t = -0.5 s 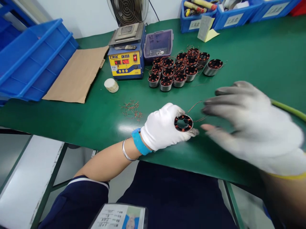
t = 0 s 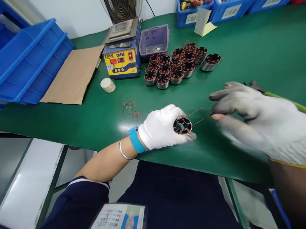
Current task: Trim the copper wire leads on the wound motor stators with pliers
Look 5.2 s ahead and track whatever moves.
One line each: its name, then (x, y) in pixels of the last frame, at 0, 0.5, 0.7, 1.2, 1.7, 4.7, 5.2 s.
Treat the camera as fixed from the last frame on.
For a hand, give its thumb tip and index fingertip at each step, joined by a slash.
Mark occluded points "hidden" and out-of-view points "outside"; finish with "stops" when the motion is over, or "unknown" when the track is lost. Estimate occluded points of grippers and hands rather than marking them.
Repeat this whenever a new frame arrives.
copper-wound motor stator: (182, 126) (182, 126) (183, 126) (184, 120) (184, 120) (178, 114) (178, 114)
green-handled cutting pliers: (265, 94) (265, 94) (265, 94) (265, 94) (265, 94) hidden (282, 103)
left hand: (194, 135)/(182, 119) (196, 133)/(179, 118) (196, 132)/(178, 119) (181, 125)/(182, 111) (163, 110)/(161, 110) (190, 116)/(181, 111) (190, 115)/(182, 109)
right hand: (213, 114)/(214, 115) (214, 97)/(225, 105) (197, 107)/(209, 112) (181, 130)/(183, 120) (181, 125)/(184, 121) unknown

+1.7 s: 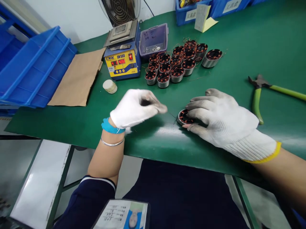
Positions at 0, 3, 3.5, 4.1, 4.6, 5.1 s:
copper-wound motor stator: (186, 118) (180, 113) stops
green-handled cutting pliers: (267, 88) hidden (290, 96) (212, 129) (210, 126) (210, 124)
left hand: (164, 108)/(163, 108) (192, 114)/(183, 109) (192, 113)/(184, 107) (189, 112)/(185, 107) stops

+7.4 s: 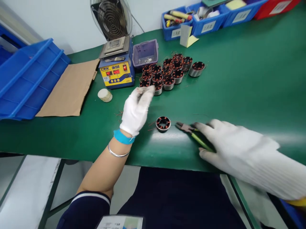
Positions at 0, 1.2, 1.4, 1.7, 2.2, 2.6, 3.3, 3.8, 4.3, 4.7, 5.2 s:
copper-wound motor stator: (197, 69) (197, 69) (195, 71) (174, 111) (171, 119) (173, 123) (173, 125) (173, 122) (171, 126) stops
green-handled cutting pliers: (195, 133) (194, 135) (194, 135) (194, 135) (214, 127) (225, 115) stops
left hand: (153, 90)/(155, 93) (181, 118)/(175, 114) (177, 118)/(172, 112) (173, 124)/(169, 101) (176, 121)/(175, 114) (169, 116)/(172, 116) (174, 119)/(172, 123) (172, 115)/(171, 115) (159, 102)/(169, 102) (169, 107)/(166, 107) (176, 139)/(176, 101)
right hand: (193, 147)/(191, 130) (210, 80)/(216, 62) (191, 77)/(194, 70) unknown

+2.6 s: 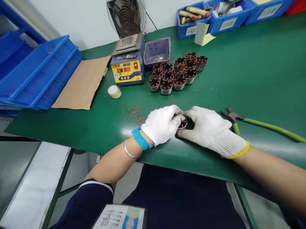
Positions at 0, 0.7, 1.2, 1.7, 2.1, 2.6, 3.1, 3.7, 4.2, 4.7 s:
copper-wound motor stator: (181, 123) (183, 126) (184, 122) (179, 127) (179, 127) (181, 129) (177, 125) (178, 127) (180, 129) (183, 133)
left hand: (178, 116)/(181, 116) (183, 120)/(181, 123) (181, 115)/(181, 115) (169, 101)/(179, 102) (179, 107)/(176, 107) (184, 140)/(187, 101) (187, 134)/(182, 109) (181, 130)/(182, 120) (180, 133)/(186, 119) (189, 140)/(188, 125)
right hand: (175, 128)/(183, 123) (173, 130)/(176, 119) (175, 134)/(180, 107) (172, 132)/(177, 121) (172, 132)/(178, 124) (179, 129)/(180, 123) (191, 129)/(187, 117) (189, 125)/(181, 122) (195, 131)/(189, 131) unknown

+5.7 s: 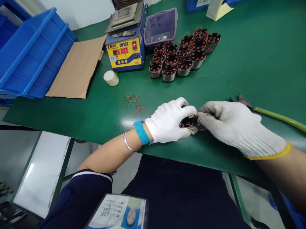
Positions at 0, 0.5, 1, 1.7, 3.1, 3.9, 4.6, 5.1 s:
copper-wound motor stator: (188, 122) (189, 120) (184, 119) (186, 123) (182, 122) (194, 118) (206, 121) (207, 120)
left hand: (192, 129)/(191, 117) (187, 124)/(191, 116) (188, 124)/(189, 110) (188, 127)/(198, 101) (185, 133)/(185, 116) (203, 125)/(193, 98) (203, 108)/(179, 111) (216, 145)/(188, 130)
right hand: (198, 113)/(199, 119) (195, 115)/(197, 122) (192, 108)/(193, 114) (194, 111)/(193, 115) (190, 125)/(184, 117) (206, 108)/(216, 120) (230, 109)/(233, 124) (227, 105)/(233, 120)

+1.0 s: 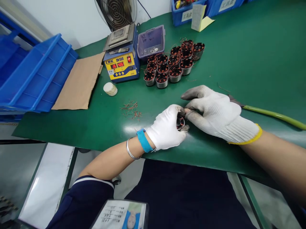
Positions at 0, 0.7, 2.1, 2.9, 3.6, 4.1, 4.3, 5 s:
copper-wound motor stator: (180, 122) (182, 125) (178, 124) (186, 120) (194, 122) (194, 121) (190, 121) (181, 120)
left hand: (184, 126)/(183, 113) (183, 129)/(190, 104) (181, 136)/(181, 119) (195, 127)/(185, 102) (187, 111)/(170, 115) (203, 144)/(179, 132) (184, 95)/(191, 114) (188, 128)/(186, 110)
right hand: (185, 111)/(188, 117) (188, 113)/(188, 118) (186, 127)/(180, 120) (190, 111)/(205, 121) (208, 111)/(219, 123) (205, 108)/(218, 120) (204, 112)/(215, 123) (195, 121)/(210, 127)

